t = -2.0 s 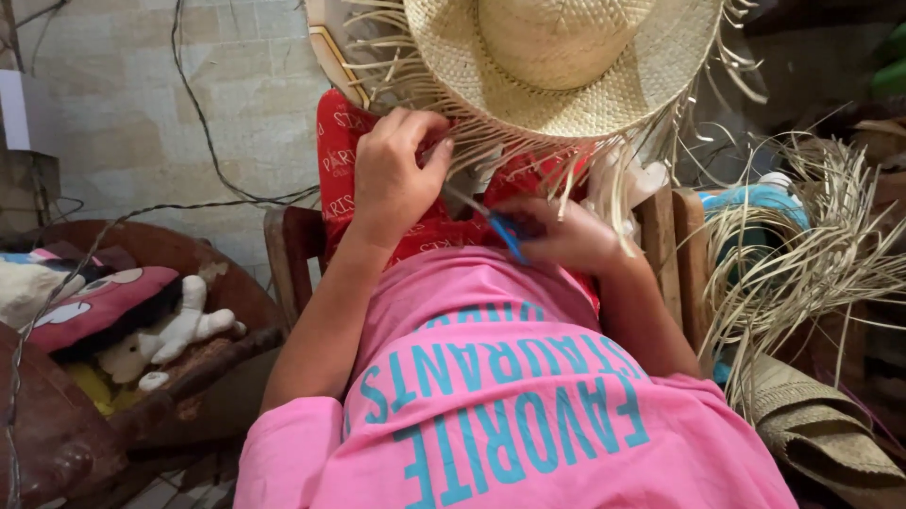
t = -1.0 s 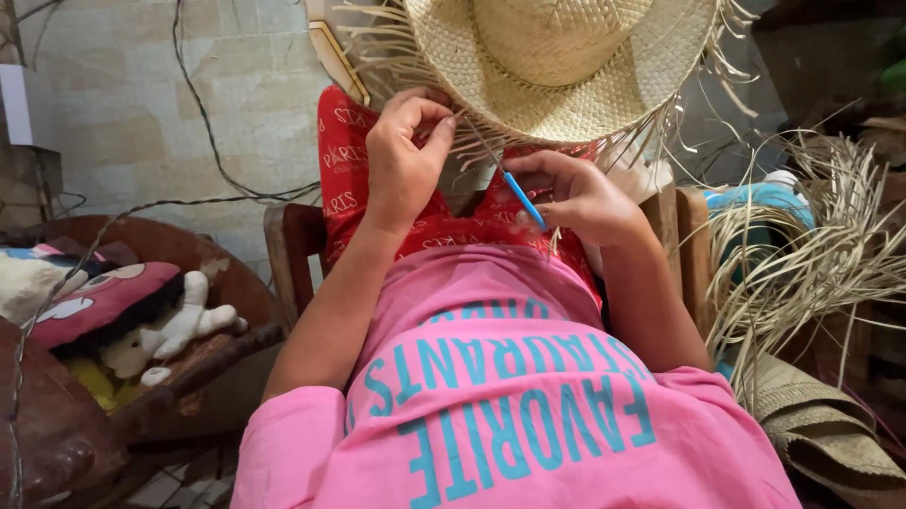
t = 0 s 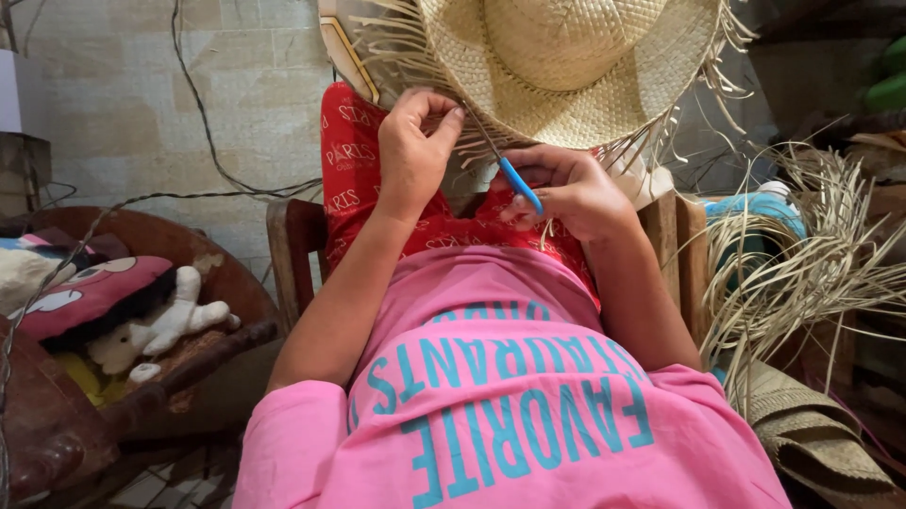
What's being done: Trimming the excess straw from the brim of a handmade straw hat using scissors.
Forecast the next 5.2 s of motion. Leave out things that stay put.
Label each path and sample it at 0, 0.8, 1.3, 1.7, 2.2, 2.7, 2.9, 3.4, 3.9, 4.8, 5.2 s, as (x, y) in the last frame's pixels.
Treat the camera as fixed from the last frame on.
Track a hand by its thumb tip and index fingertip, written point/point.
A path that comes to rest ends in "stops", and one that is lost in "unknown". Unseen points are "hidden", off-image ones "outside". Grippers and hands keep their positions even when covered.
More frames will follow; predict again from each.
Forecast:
blue-handled scissors: (508, 171) (510, 170) (507, 167) (510, 170) (509, 167) (507, 168) (502, 173) (493, 175) (497, 174) (519, 171) (522, 183)
right hand: (525, 199)/(507, 160) (524, 201)/(516, 155) (521, 200)/(514, 154) (530, 203)/(509, 161) (526, 198)/(518, 154) (516, 207)/(507, 152) (518, 212)/(504, 161) (494, 228)/(491, 159) (500, 222)/(490, 158) (526, 208)/(509, 160) (535, 232)/(516, 180)

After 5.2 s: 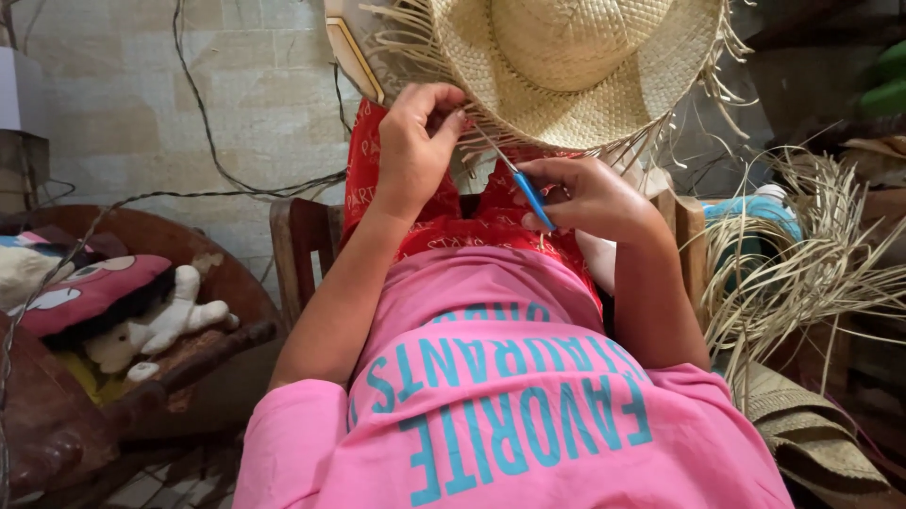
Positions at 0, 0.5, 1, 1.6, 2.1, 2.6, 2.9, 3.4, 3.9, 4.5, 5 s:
woven straw hat: (575, 55) (567, 52) (573, 50) (574, 50) (566, 48) (565, 46) (564, 43) (555, 43) stops
blue-handled scissors: (521, 180) (526, 195) (525, 186) (535, 182) (535, 180) (530, 178) (529, 174) (514, 167) (514, 169) (512, 167) (504, 160)
left hand: (462, 119)/(460, 98) (468, 115)/(467, 113) (472, 129)/(467, 117) (478, 123)/(467, 113) (471, 127)/(469, 120) (472, 124)/(467, 117) (464, 111)/(462, 103) (451, 115)/(444, 109) stops
right hand: (534, 227)/(515, 177) (531, 239)/(515, 185) (527, 230)/(515, 186) (543, 227)/(527, 182) (549, 222)/(530, 174) (543, 217)/(526, 170) (539, 210)/(518, 163) (529, 197)/(505, 161) (527, 199)/(504, 159) (526, 196)/(504, 161) (516, 196)/(498, 158)

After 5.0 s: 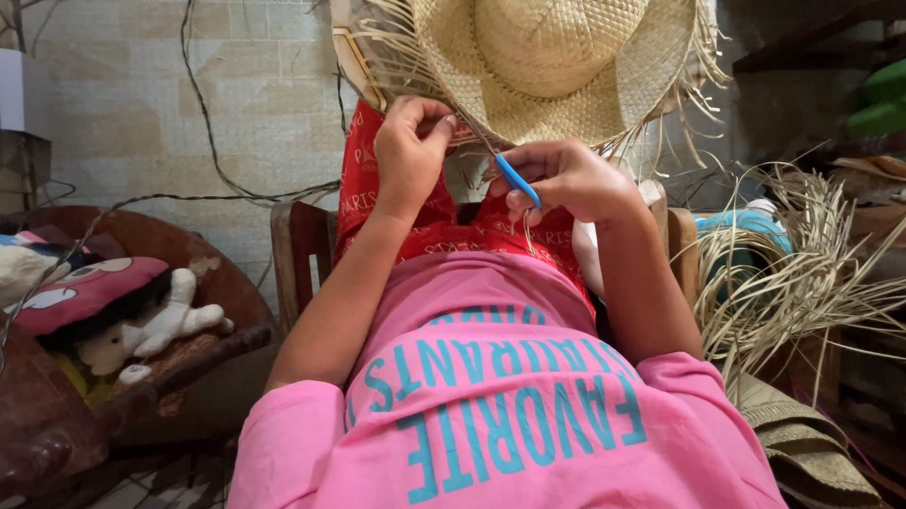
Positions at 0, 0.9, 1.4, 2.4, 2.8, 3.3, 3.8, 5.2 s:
woven straw hat: (553, 57) (564, 36) (557, 37) (542, 51) stops
blue-handled scissors: (505, 168) (513, 175) (513, 177) (499, 179) (496, 178) (495, 177) (490, 177) (482, 173)
right hand: (516, 203)/(499, 166) (517, 206)/(506, 166) (516, 212)/(503, 167) (510, 215)/(494, 172) (506, 213)/(488, 171) (503, 210)/(486, 170) (497, 211)/(483, 168) (483, 207)/(486, 160)

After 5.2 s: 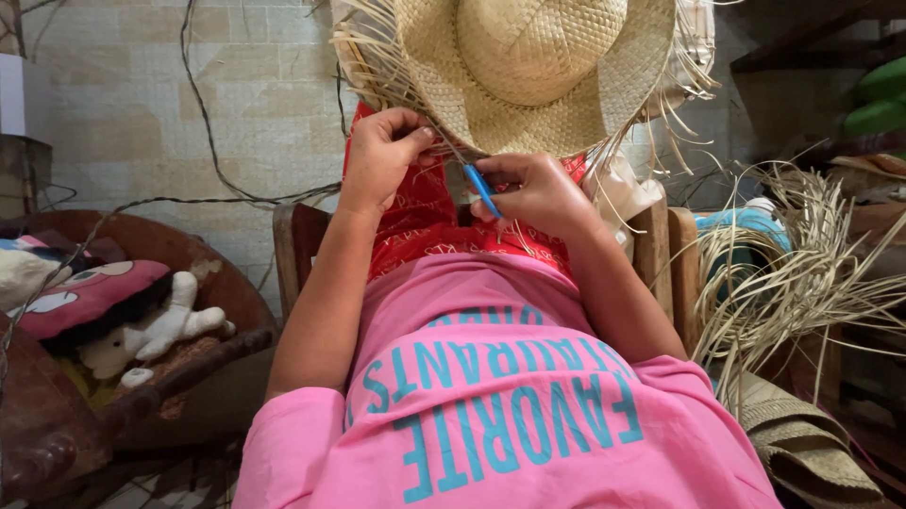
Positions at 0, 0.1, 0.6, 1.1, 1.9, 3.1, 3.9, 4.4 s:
woven straw hat: (535, 59) (534, 60) (535, 59) (534, 58) (537, 56) (534, 44) (523, 48) (519, 46)
blue-handled scissors: (476, 178) (478, 179) (475, 175) (472, 178) (481, 173) (484, 174) (526, 187) (551, 171)
left hand: (431, 134)/(431, 128) (432, 134)/(432, 128) (432, 132)/(432, 127) (432, 132)/(431, 127) (435, 134)/(434, 129) (437, 132)/(437, 128) (428, 133)/(421, 114) (468, 141)/(474, 135)
right hand: (477, 211)/(480, 165) (480, 208)/(479, 165) (478, 208)/(480, 163) (475, 212)/(475, 167) (488, 207)/(482, 165) (492, 209)/(485, 165) (528, 227)/(516, 176) (545, 216)/(544, 158)

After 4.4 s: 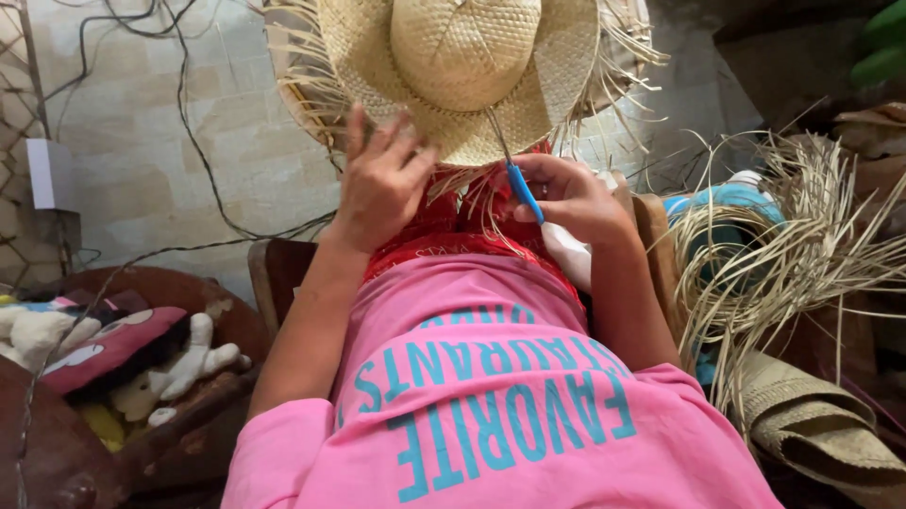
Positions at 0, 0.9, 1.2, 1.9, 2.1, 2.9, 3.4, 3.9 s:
woven straw hat: (460, 64) (438, 49) (439, 49) (451, 53) (451, 52) (470, 60) (480, 63) (483, 63)
blue-handled scissors: (515, 174) (498, 206) (500, 205) (498, 211) stops
left hand: (429, 158)/(434, 152) (453, 127)/(463, 126) (452, 123)/(463, 123) (441, 140)/(456, 149) (431, 142)/(452, 146) (467, 166)/(457, 156) (474, 161)/(452, 157) (471, 156)/(446, 158)
right hand: (517, 218)/(508, 163) (506, 252)/(494, 196) (517, 248)/(497, 196) (520, 260)/(494, 208) (522, 257)/(496, 205) (513, 255)/(492, 219) (520, 255)/(496, 223) (518, 253)/(497, 236)

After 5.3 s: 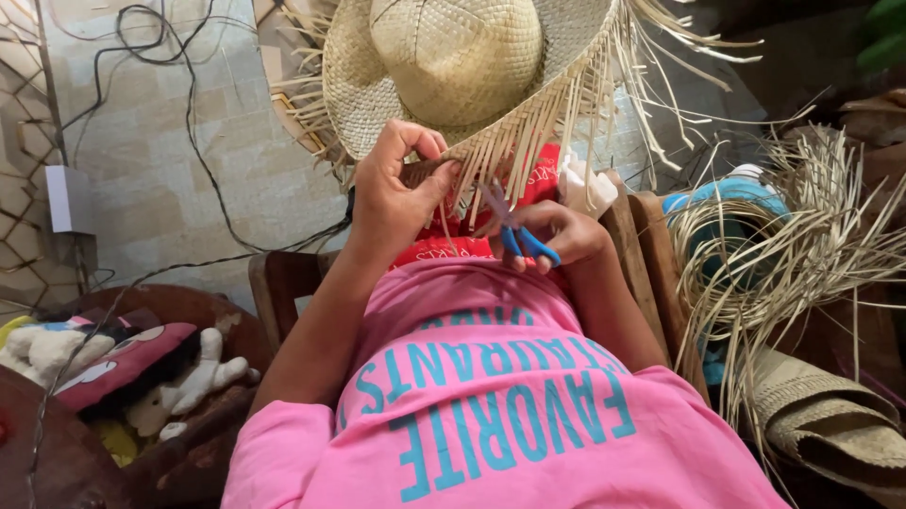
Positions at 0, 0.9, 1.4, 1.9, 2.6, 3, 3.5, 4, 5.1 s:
blue-handled scissors: (514, 229) (504, 221) (509, 220) (511, 221) (497, 224) (492, 221) (495, 221) (492, 215) (486, 210)
left hand: (456, 161)/(430, 159) (449, 163)/(440, 141) (455, 159)/(437, 144) (461, 162)/(442, 145) (467, 181)/(457, 161) (466, 183)/(457, 164) (445, 188)/(449, 186) (468, 183)/(460, 182) (466, 182)/(459, 185)
right hand: (541, 274)/(506, 245) (534, 263)/(493, 229) (542, 264)/(499, 226) (546, 268)/(504, 230) (527, 267)/(501, 243) (519, 266)/(493, 239) (517, 259)/(504, 246) (514, 258)/(489, 236) (505, 258)/(472, 211)

